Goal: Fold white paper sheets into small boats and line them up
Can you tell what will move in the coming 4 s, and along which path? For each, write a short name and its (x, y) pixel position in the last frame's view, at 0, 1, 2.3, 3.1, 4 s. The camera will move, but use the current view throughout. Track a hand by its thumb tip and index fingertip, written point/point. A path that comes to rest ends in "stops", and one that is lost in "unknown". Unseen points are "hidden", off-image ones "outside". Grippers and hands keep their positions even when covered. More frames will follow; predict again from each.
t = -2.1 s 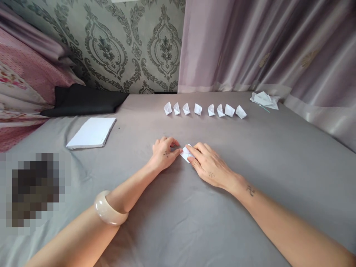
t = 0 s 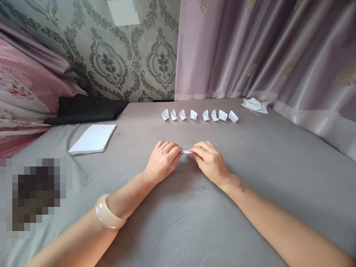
left hand: (181, 153)/(182, 153) (179, 155)/(178, 159) (180, 155)/(175, 160) (177, 154)/(188, 156) (177, 152)/(179, 153)
right hand: (193, 152)/(188, 154) (192, 155)/(191, 160) (190, 154)/(195, 159) (195, 158)/(184, 157) (187, 162)/(181, 154)

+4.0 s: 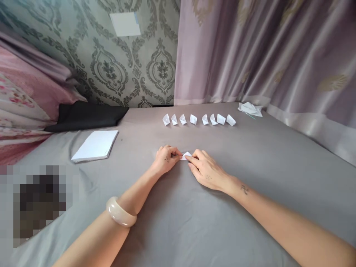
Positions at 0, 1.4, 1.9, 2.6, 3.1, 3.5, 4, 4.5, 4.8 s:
white folded paper boat: (186, 156) (186, 157) (194, 155) (190, 149) (191, 149) (190, 151) (195, 153) (194, 161) (196, 166)
left hand: (181, 156)/(182, 157) (188, 161)/(187, 154) (191, 153)/(190, 155) (187, 152)/(187, 153) (188, 153)/(188, 151) (188, 153)/(188, 150) (189, 153)/(192, 152) (192, 158)/(190, 164) (195, 165)/(194, 172)
right hand: (191, 166)/(184, 157) (190, 159)/(190, 160) (197, 154)/(193, 153) (198, 154)/(196, 155) (198, 155)/(195, 154) (196, 155)/(194, 156) (198, 153)/(194, 155) (199, 159)/(196, 164) (198, 160)/(197, 168)

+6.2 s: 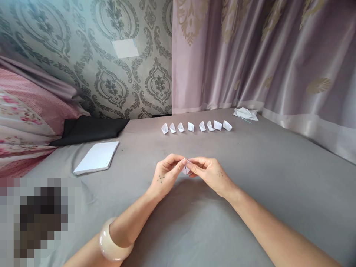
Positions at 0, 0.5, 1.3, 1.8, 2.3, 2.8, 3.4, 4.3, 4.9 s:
left hand: (186, 162)/(187, 164) (187, 161)/(186, 168) (188, 161)/(186, 168) (188, 164)/(189, 164) (182, 161)/(184, 161) (185, 163)/(184, 158) (185, 164)/(189, 161) (183, 167)/(189, 161) (178, 169)/(188, 169)
right hand: (188, 164)/(184, 165) (185, 165)/(187, 171) (185, 165)/(183, 177) (186, 166)/(187, 173) (191, 163)/(188, 158) (190, 161)/(185, 162) (189, 161)/(183, 165) (191, 162)/(187, 168) (196, 165)/(187, 166)

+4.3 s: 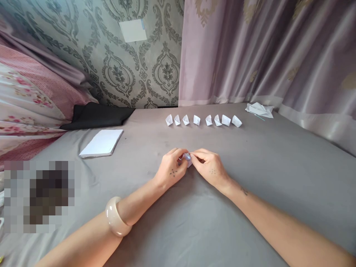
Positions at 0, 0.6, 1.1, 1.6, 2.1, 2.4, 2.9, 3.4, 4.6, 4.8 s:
left hand: (184, 160)/(190, 155) (179, 161)/(189, 163) (181, 163)/(184, 165) (184, 161)/(185, 162) (188, 157)/(188, 153) (186, 152)/(185, 146) (186, 149)/(185, 153) (185, 151)/(184, 155) (183, 146)/(182, 157) (187, 152)/(182, 160)
right hand: (193, 156)/(188, 162) (198, 160)/(189, 160) (194, 164)/(193, 164) (192, 160)/(190, 162) (190, 159)/(188, 161) (187, 158)/(186, 162) (185, 157)/(183, 161) (184, 158)/(187, 164) (185, 157)/(187, 164) (186, 156)/(185, 164)

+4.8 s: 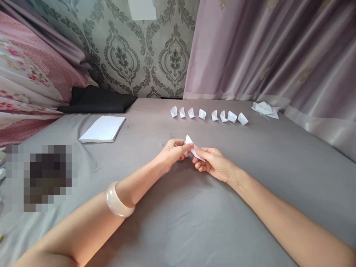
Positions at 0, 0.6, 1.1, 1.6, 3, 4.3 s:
left hand: (195, 144)/(189, 153) (195, 140)/(190, 151) (196, 144)/(191, 151) (190, 138)/(189, 144) (194, 145)/(192, 143) (193, 147)/(194, 151)
right hand: (193, 148)/(191, 156) (194, 152)/(195, 158) (193, 154)/(191, 160) (193, 154)/(194, 161) (196, 153)/(194, 158) (197, 156)/(194, 162)

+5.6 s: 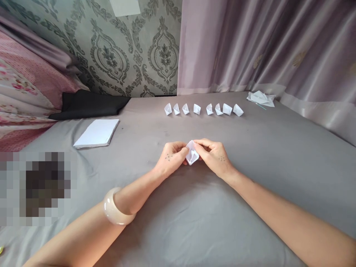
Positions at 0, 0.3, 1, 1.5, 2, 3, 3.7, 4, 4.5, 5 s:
white folded paper boat: (192, 153) (192, 153) (192, 157) (192, 157) (188, 151) (190, 139) (190, 141) (191, 142) (194, 151) (194, 153)
left hand: (191, 149)/(193, 154) (192, 148)/(193, 154) (194, 146)/(191, 154) (191, 146)/(192, 149) (185, 141)/(187, 143) (186, 133)/(186, 132) (185, 136)/(187, 133) (186, 140)/(188, 139) (186, 149)/(191, 153) (189, 151)/(188, 157)
right hand: (194, 144)/(188, 145) (194, 145)/(189, 147) (193, 145)/(189, 147) (194, 145)/(189, 145) (189, 145)/(185, 147) (191, 144)/(192, 152) (193, 145)/(189, 149) (197, 145)/(196, 152) (205, 151)/(202, 156) (204, 152)/(201, 154)

